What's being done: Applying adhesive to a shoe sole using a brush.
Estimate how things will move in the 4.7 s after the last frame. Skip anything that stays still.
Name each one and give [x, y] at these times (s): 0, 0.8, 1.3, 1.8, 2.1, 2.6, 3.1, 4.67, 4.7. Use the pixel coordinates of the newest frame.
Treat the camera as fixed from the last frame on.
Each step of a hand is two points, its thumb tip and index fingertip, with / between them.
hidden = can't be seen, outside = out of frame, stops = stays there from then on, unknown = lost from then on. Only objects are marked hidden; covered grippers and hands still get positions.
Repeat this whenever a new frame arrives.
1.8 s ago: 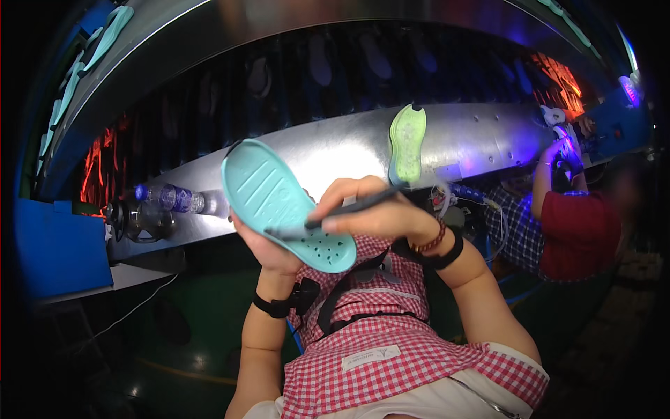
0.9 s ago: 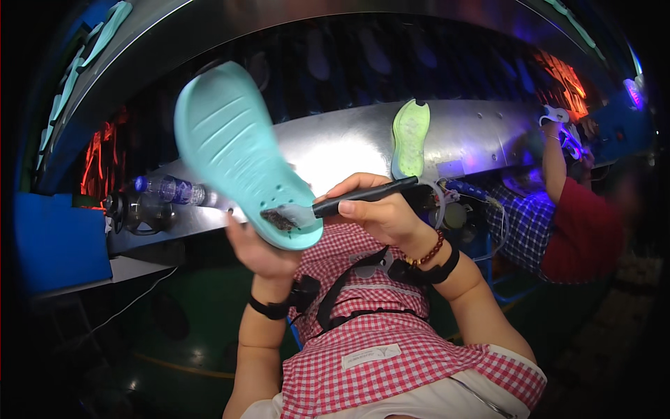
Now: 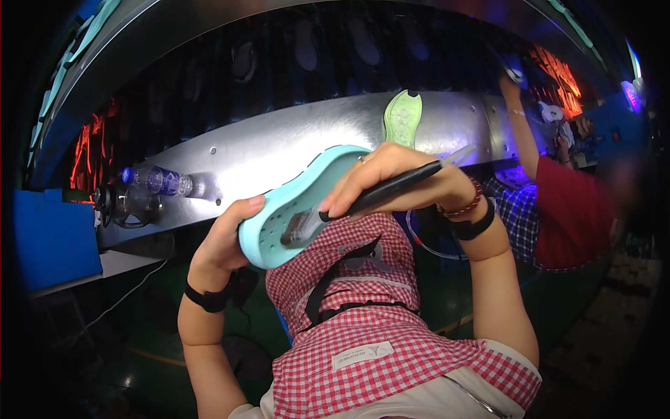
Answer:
black-handled glue brush: [361, 201] [342, 185] [330, 225] [362, 206] [348, 204] [337, 211] [337, 199] [365, 206] [352, 208]
turquoise shoe sole: [304, 204] [286, 215] [259, 207] [240, 196] [225, 196] [227, 155] [230, 134] [301, 190] [306, 188]
left hand: [258, 196]/[294, 197] [217, 196]/[269, 159] [184, 212]/[239, 151] [160, 213]/[207, 140] [145, 215]/[199, 143] [195, 206]/[235, 154] [185, 193]/[238, 143] [263, 188]/[286, 173] [266, 185]/[289, 169]
right hand: [361, 229]/[340, 221] [326, 199]/[317, 186] [312, 241]/[298, 225] [357, 232]/[343, 211] [349, 219]/[334, 203] [330, 230]/[314, 213] [324, 215]/[307, 197] [356, 220]/[339, 211] [345, 223]/[329, 214]

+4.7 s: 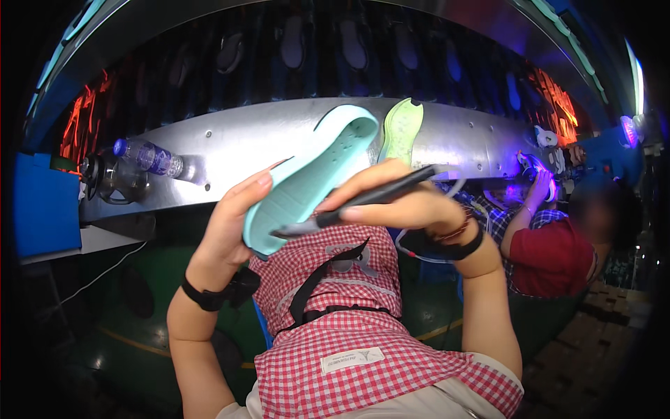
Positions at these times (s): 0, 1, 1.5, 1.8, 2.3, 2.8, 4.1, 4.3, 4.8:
black-handled glue brush: [356, 203] [360, 137] [410, 164] [397, 148] [398, 155] [400, 148] [374, 171] [352, 168] [313, 157]
turquoise shoe sole: [309, 178] [284, 152] [230, 101] hidden outside outside outside hidden hidden
turquoise shoe sole: hidden hidden outside outside outside outside [337, 179] [314, 186] [296, 182]
left hand: [269, 170]/[292, 158] [250, 164]/[269, 144] [168, 139]/[214, 103] unknown
right hand: [348, 217]/[332, 206] [343, 129]/[337, 126] [432, 161]/[419, 151] [414, 144]/[402, 136] [410, 151]/[400, 142] [414, 147]/[404, 138] [378, 176]/[375, 162] [354, 172]/[350, 163] [297, 162]/[293, 144]

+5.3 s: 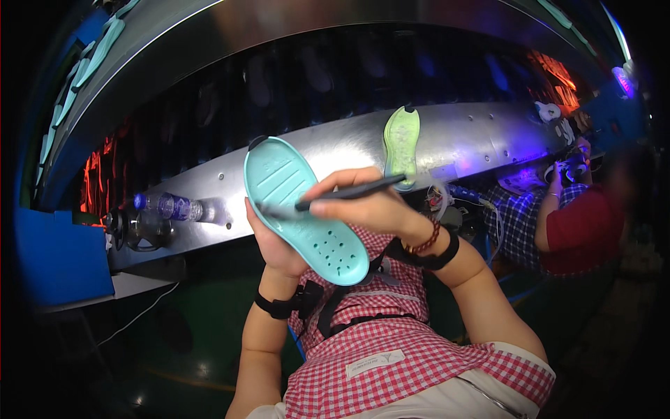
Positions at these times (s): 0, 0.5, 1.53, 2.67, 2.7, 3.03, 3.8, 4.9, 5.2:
black-handled glue brush: [331, 197] [352, 204] [357, 241] [378, 240] [367, 234] [346, 279] [377, 234] [352, 224] [360, 265]
turquoise shoe sole: [304, 212] [251, 205] [280, 163] [275, 228] [280, 229] [272, 228] [245, 219] [259, 168] [270, 162]
left hand: [244, 200]/[287, 173] [200, 222]/[242, 171] [234, 209]/[277, 184] [209, 215]/[258, 183] [216, 214]/[268, 178] [218, 223]/[264, 185] [171, 244]/[214, 175] [216, 217]/[263, 171] [220, 203]/[267, 168]
right hand: [318, 213]/[309, 201] [336, 220]/[323, 204] [349, 256]/[333, 242] [369, 259]/[358, 243] [355, 249]/[345, 232] [337, 278]/[328, 271] [368, 257]/[355, 242] [344, 242]/[331, 225] [348, 285]/[340, 277]

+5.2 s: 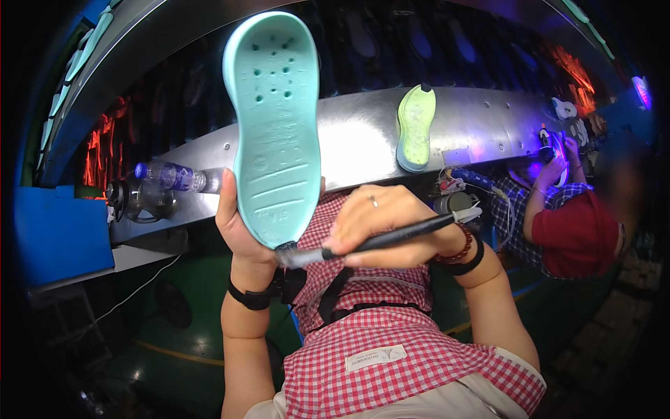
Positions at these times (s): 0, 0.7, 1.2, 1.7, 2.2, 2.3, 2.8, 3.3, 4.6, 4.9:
black-handled glue brush: [366, 242] [404, 230] [367, 170] [433, 164] [415, 149] [417, 149] [405, 148] [411, 139] [356, 221] [351, 217]
turquoise shoe sole: [275, 131] [330, 202] [319, 169] [183, 84] [114, 15] stops
turquoise shoe sole: hidden hidden outside outside outside outside outside [253, 93] [281, 192] [296, 196]
left hand: [221, 171]/[271, 136] [297, 194]/[320, 197] [278, 178]/[309, 170] [108, 130]/[175, 82] outside outside outside [211, 143]/[225, 99] [227, 189]/[265, 162] [235, 190]/[283, 154]
right hand: [352, 263]/[345, 253] [398, 244]/[374, 247] [362, 181]/[345, 171] [451, 172]/[430, 152] [427, 149]/[413, 138] [428, 149]/[414, 139] [406, 153]/[397, 139] [411, 147]/[406, 127] [346, 230]/[334, 219] [332, 233]/[318, 218]

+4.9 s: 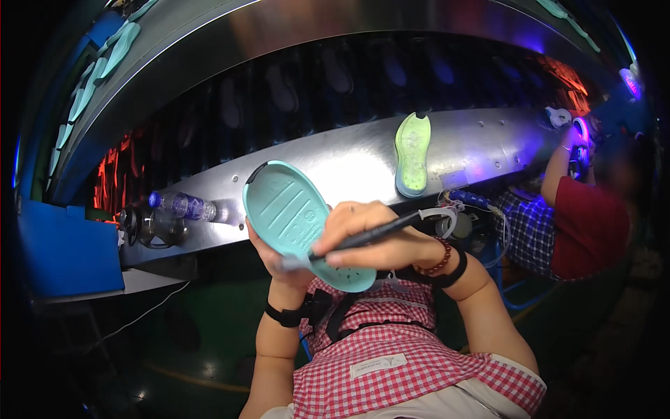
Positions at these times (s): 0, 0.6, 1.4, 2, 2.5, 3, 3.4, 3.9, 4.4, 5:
black-handled glue brush: [351, 242] [362, 251] [371, 250] [397, 267] [391, 244] [397, 251] [340, 239] [359, 246] [364, 239] [357, 228]
turquoise shoe sole: [301, 225] [257, 219] [274, 176] [340, 214] [314, 229] [278, 227] [303, 231] [300, 235] [257, 216] [246, 196]
left hand: [246, 219]/[289, 187] [195, 241]/[235, 181] [245, 227]/[285, 188] [304, 221]/[328, 219] [256, 230]/[295, 220] [217, 222]/[260, 193] [244, 218]/[291, 188] [235, 224]/[286, 183] [189, 235]/[227, 174] [189, 229]/[224, 181]
right hand: [334, 257]/[321, 244] [352, 269]/[338, 255] [361, 267]/[345, 254] [390, 278]/[370, 274] [393, 256]/[374, 249] [382, 270]/[368, 253] [332, 248]/[324, 236] [340, 264]/[326, 251] [354, 256]/[341, 242] [357, 234]/[342, 224]

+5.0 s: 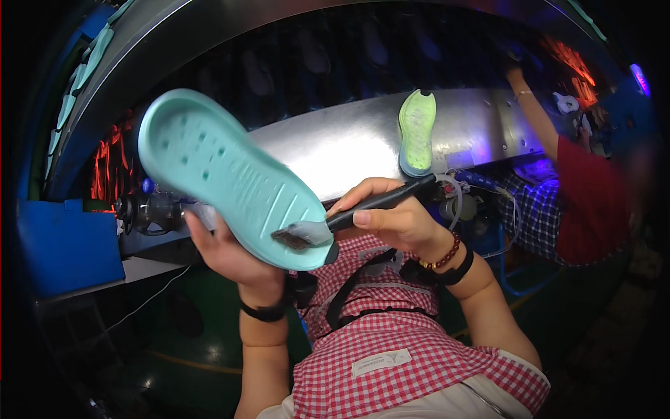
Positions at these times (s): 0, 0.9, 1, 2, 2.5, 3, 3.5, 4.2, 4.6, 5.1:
black-handled glue brush: [356, 213] [370, 257] [374, 266] [397, 206] [388, 127] [392, 157] [391, 152] [405, 158] [414, 128] [345, 173]
turquoise shoe sole: [237, 180] [263, 145] [269, 148] [327, 207] [324, 179] [107, 30] [128, 14] hidden hidden hidden
turquoise shoe sole: hidden hidden hidden hidden outside outside outside outside [187, 34] [311, 206]
left hand: [178, 220]/[213, 166] [209, 190]/[253, 149] [211, 187]/[256, 148] [293, 199]/[319, 195] [283, 187]/[313, 178] [79, 68]/[108, 35] outside outside [152, 100]/[173, 89] [253, 199]/[306, 176]
right hand: [355, 219]/[339, 208] [358, 280]/[342, 267] [363, 289]/[347, 278] [392, 220]/[371, 216] [378, 132]/[371, 124] [401, 156]/[387, 147] [398, 152]/[389, 144] [401, 162]/[394, 153] [412, 130]/[405, 120] [336, 175]/[330, 169]

